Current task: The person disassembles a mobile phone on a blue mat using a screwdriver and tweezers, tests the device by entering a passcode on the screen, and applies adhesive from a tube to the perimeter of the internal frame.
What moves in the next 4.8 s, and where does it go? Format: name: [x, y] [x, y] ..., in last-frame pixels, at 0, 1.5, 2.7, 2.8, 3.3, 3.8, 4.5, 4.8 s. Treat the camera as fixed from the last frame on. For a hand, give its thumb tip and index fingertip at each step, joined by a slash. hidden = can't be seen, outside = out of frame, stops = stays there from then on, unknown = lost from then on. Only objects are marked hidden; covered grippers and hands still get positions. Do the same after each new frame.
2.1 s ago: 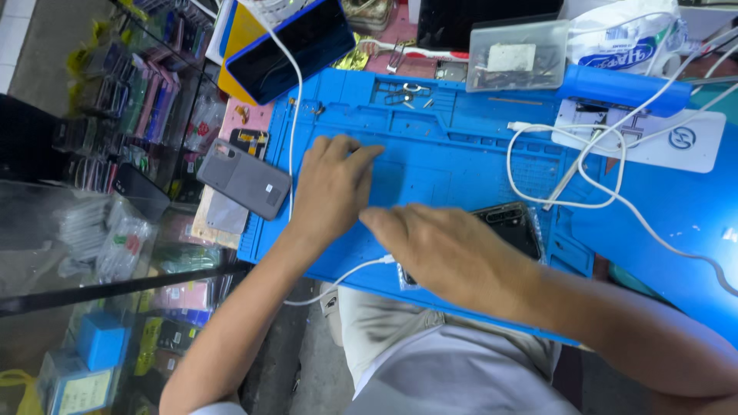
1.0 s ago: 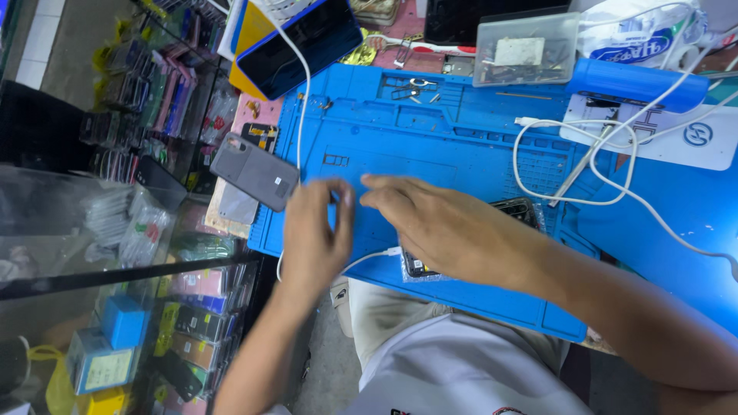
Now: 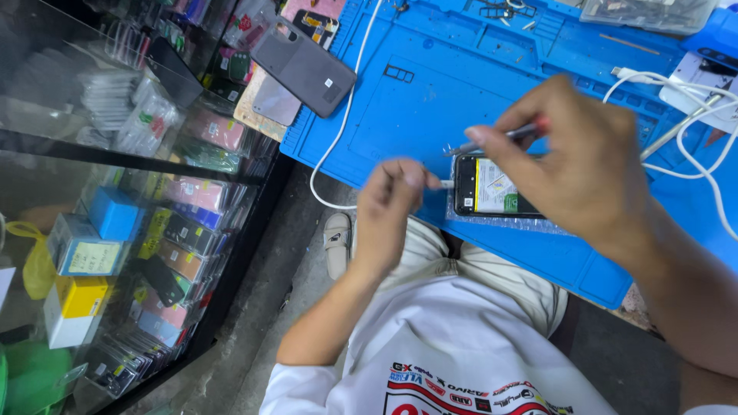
silver precision screwdriver with red cap: hidden [483, 163] hidden hidden hidden [500, 158] [502, 168] [503, 174]
left hand: [421, 177]/[425, 173] [446, 210]/[457, 178] [494, 45]/[491, 34] [492, 41]/[496, 29] [472, 35]/[461, 47] [423, 161]/[434, 165] [420, 162]/[423, 176] [413, 166]/[416, 179]
right hand: [473, 137]/[513, 117] [467, 171]/[490, 155] [500, 200]/[491, 163] [465, 183]/[477, 175] [488, 175]/[493, 162] [483, 163]/[525, 150] [487, 176]/[524, 153] [489, 186]/[527, 164]

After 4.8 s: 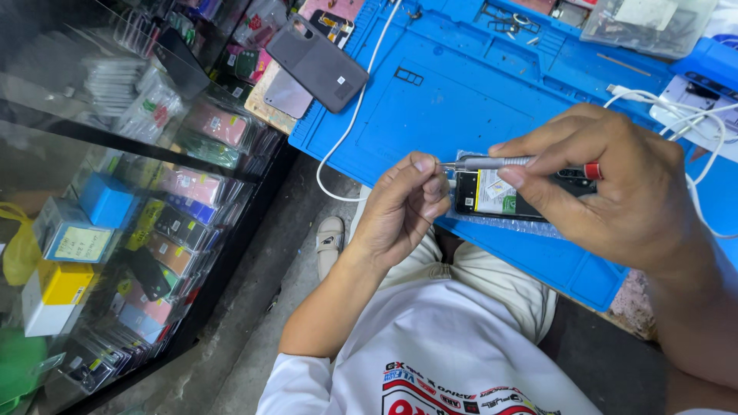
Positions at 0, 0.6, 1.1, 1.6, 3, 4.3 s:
silver precision screwdriver with red cap: [521, 165] [487, 182] hidden hidden hidden [523, 160]
left hand: [426, 160]/[428, 173] [449, 214]/[457, 188] [432, 198]/[441, 176] [518, 81]/[553, 59] [487, 100]/[491, 87] [419, 147]/[421, 154]
right hand: [505, 177]/[547, 155] [476, 189]/[499, 175] [463, 196]/[472, 181] [497, 200]/[490, 172] [489, 213]/[489, 194] [511, 161]/[568, 144]

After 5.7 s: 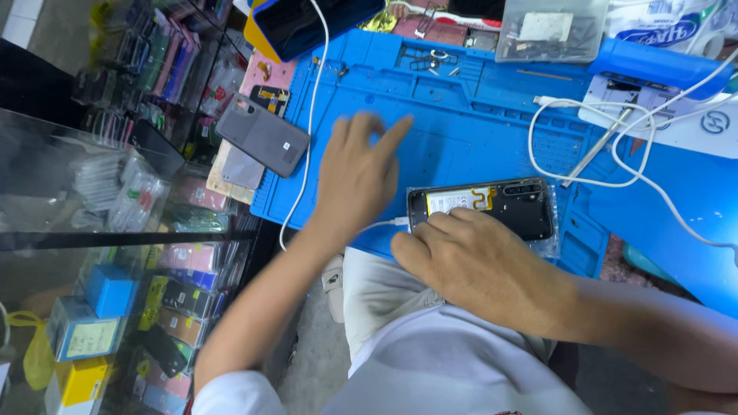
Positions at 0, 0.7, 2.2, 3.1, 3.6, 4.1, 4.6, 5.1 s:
silver precision screwdriver with red cap: hidden hidden [412, 241] hidden hidden hidden hidden [439, 229]
left hand: [383, 159]/[404, 122] [459, 123]/[472, 106] [422, 263]/[407, 201] [421, 261]/[413, 201] [422, 265]/[417, 200] [423, 263]/[416, 199] stops
right hand: [426, 262]/[424, 254] [434, 251]/[427, 235] [408, 251]/[419, 232] [417, 266]/[420, 246] [419, 261]/[420, 239] [413, 252]/[418, 229] [407, 254]/[409, 223] [429, 235]/[440, 212]

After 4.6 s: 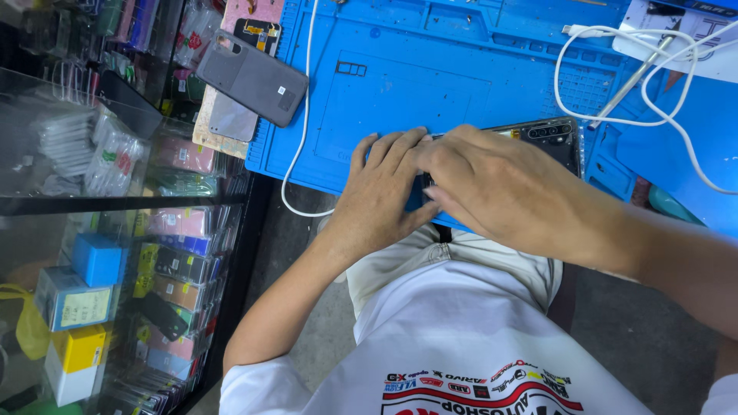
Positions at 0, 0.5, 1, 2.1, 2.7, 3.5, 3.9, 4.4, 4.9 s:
silver precision screwdriver with red cap: hidden [466, 166] [552, 106] [575, 60] [563, 56] [562, 58] [572, 61] [569, 62] [553, 80]
left hand: [440, 207]/[429, 141] [439, 209]/[426, 136] [471, 171]/[463, 133] [398, 67]/[385, 33] [380, 113]/[375, 74] [400, 55]/[399, 41] [404, 61]/[402, 57] [418, 63]/[413, 62] [403, 89]/[420, 100]
right hand: [430, 197]/[433, 160] [454, 174]/[467, 146] [555, 95]/[577, 74] [585, 38]/[601, 34] [574, 45]/[587, 33] [572, 44]/[593, 34] [586, 47]/[604, 37] [576, 44]/[601, 31] [572, 78]/[620, 67]

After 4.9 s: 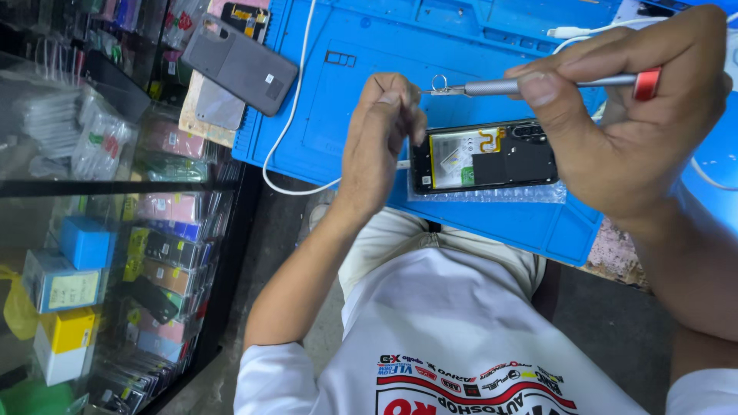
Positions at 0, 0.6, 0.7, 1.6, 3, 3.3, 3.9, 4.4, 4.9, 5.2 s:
silver precision screwdriver with red cap: [540, 86] [495, 110] [494, 112] [431, 156] hidden hidden [414, 163] [456, 136] outside outside
left hand: [392, 89]/[408, 100] [390, 120]/[404, 130] [390, 122]/[404, 131] [398, 198]/[406, 167] [414, 191]/[403, 166] [418, 192]/[407, 173] [416, 191]/[404, 164] [412, 177]/[408, 166] [396, 6]/outside outside
right hand: [558, 85]/[604, 76] [491, 100]/[547, 93] [487, 103]/[545, 92] [422, 169]/[429, 140] [398, 183]/[385, 144] [397, 177]/[395, 144] [408, 176]/[410, 146] [441, 144]/[458, 89] outside outside

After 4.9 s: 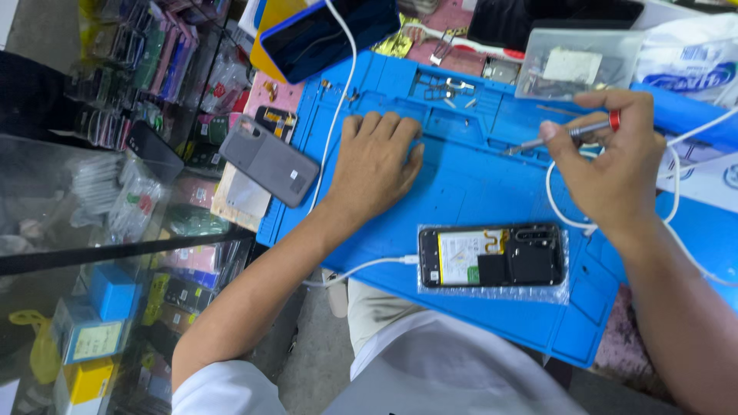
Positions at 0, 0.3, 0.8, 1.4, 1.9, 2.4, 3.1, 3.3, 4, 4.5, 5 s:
silver precision screwdriver with red cap: [563, 134] [581, 142] [610, 142] [590, 148] [579, 149] [588, 151] [658, 155] [657, 160] [660, 156] [644, 165] [651, 171]
left hand: [420, 147]/[412, 134] [403, 135]/[417, 115] [430, 126]/[458, 100] [403, 177]/[426, 139] [330, 132]/[340, 107] [323, 124]/[334, 105] [505, 159]/[527, 140] [513, 163]/[544, 134] [422, 193]/[435, 173] [398, 224]/[406, 192] [391, 211]/[396, 184]
right hand: [552, 128]/[592, 109] [574, 133]/[619, 115] [597, 138]/[650, 121] [574, 145]/[614, 137] [596, 152]/[590, 162] [582, 157]/[607, 156] [655, 145]/[684, 135] [651, 148]/[672, 139] [668, 154]/[680, 138] [633, 163]/[641, 153] [627, 159]/[636, 152]

